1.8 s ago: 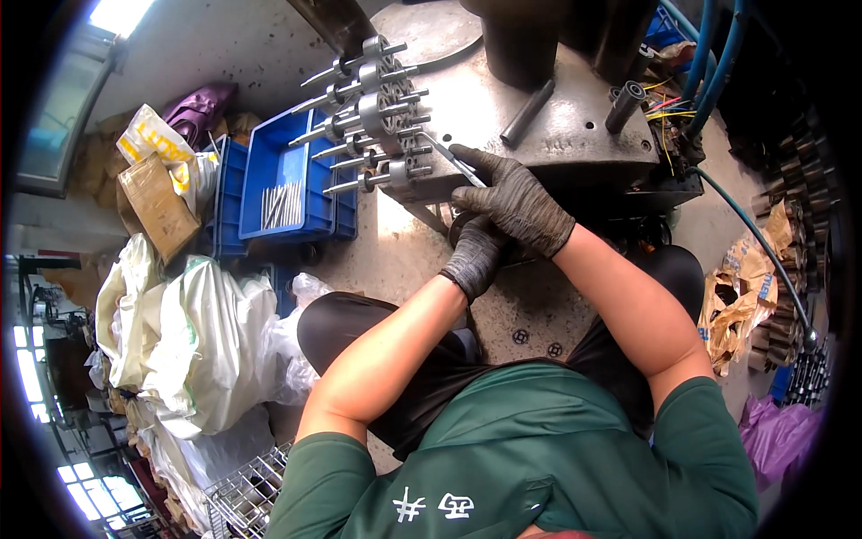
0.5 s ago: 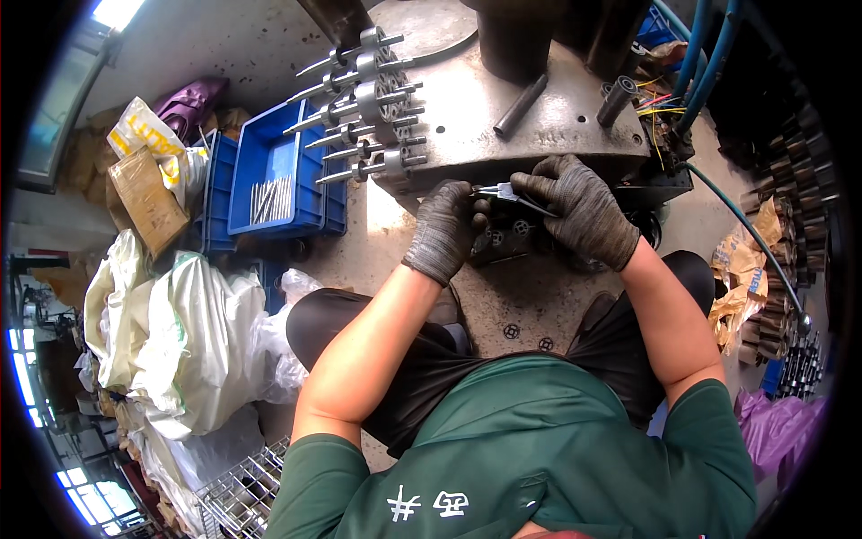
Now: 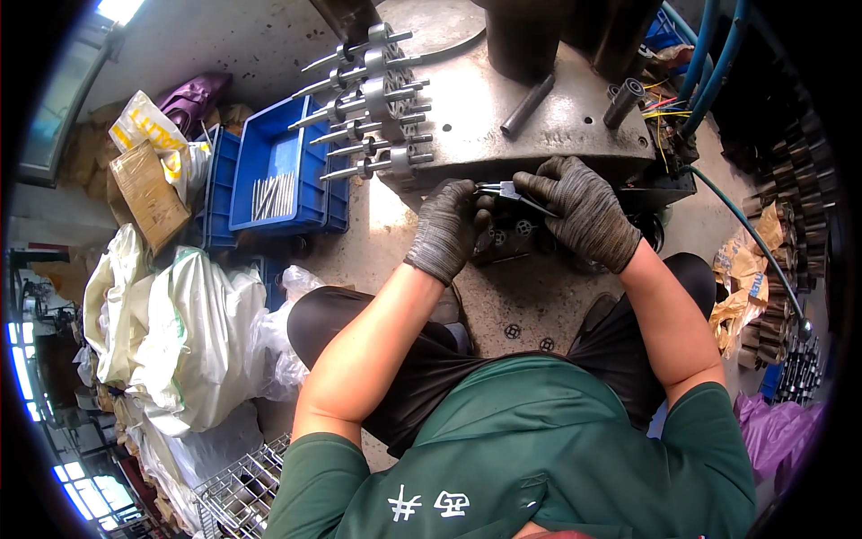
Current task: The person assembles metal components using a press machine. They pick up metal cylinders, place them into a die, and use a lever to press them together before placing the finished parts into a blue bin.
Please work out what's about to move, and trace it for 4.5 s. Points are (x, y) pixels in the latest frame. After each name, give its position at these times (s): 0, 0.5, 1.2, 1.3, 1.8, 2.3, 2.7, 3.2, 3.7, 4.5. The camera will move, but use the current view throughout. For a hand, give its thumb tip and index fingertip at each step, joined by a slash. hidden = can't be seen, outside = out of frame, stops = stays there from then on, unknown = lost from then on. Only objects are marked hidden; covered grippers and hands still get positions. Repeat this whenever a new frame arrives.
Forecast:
bent-nose snap ring pliers: (510, 191) (498, 146) (455, 133) (454, 134) (464, 130) (518, 187) (515, 190) (517, 190) (515, 188) (513, 179)
left hand: (468, 181)/(468, 184) (480, 195)/(484, 178) (500, 197)/(500, 193) (500, 201)/(501, 195) (465, 182)/(482, 178) (466, 172)/(472, 176) (471, 174)/(477, 178) (469, 173)/(477, 177) (466, 173)/(476, 175) (456, 175)/(463, 173)
right hand: (545, 213)/(519, 176) (508, 181)/(499, 134) (458, 172)/(445, 117) (454, 174)/(443, 119) (459, 176)/(459, 122) (552, 213)/(529, 164) (550, 219)/(526, 171) (550, 220)/(526, 170) (551, 214)/(528, 170) (548, 210)/(519, 162)

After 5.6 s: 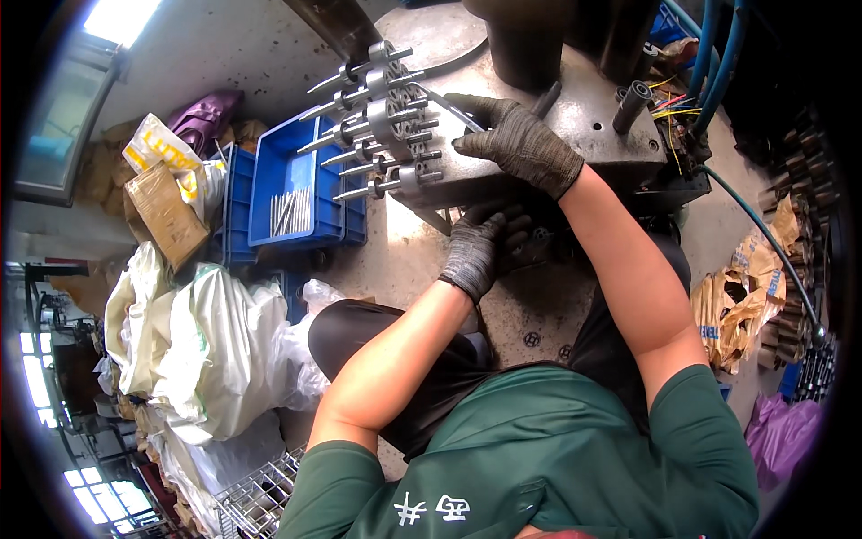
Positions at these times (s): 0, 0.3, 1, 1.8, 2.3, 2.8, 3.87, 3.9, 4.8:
bent-nose snap ring pliers: (455, 113) (442, 115) (530, 187) (527, 200) (487, 136) (460, 127) (458, 130) (454, 130) (509, 193)
left hand: (503, 214)/(505, 199) (498, 211)/(503, 202) (482, 192)/(486, 189) (481, 191)/(482, 193) (503, 225)/(504, 199) (502, 212)/(506, 200) (494, 213)/(495, 200) (494, 212)/(494, 200) (460, 185)/(466, 186)
right hand: (453, 150)/(444, 103) (440, 158)/(441, 123) (567, 213)/(540, 161) (566, 221)/(533, 182) (485, 160)/(490, 144) (455, 149)/(463, 122) (456, 143)/(439, 144) (454, 152)/(443, 140) (556, 212)/(517, 178)

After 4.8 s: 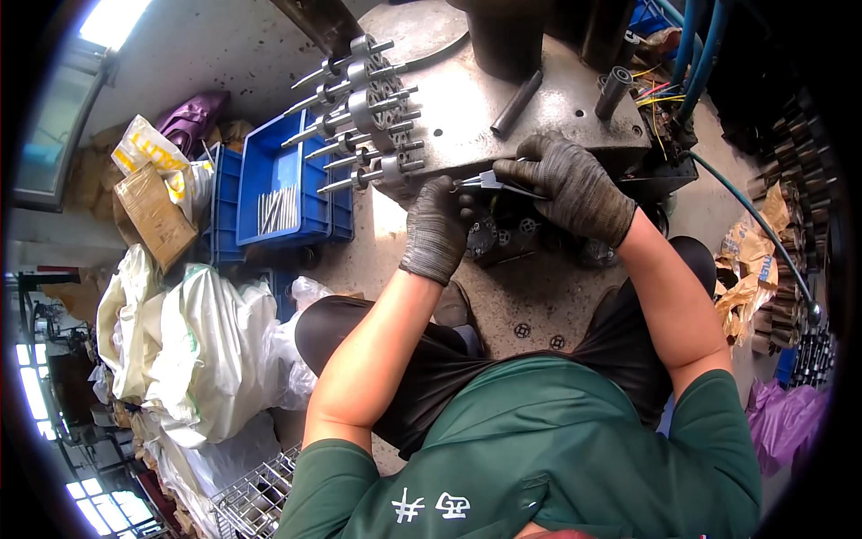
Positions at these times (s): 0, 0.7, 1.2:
bent-nose snap ring pliers: (492, 181) (498, 146) (458, 128)
left hand: (443, 175)/(450, 176) (433, 174)/(452, 169) (519, 259)/(518, 240)
right hand: (540, 199)/(500, 165) (513, 181)/(500, 144) (458, 141)/(464, 127)

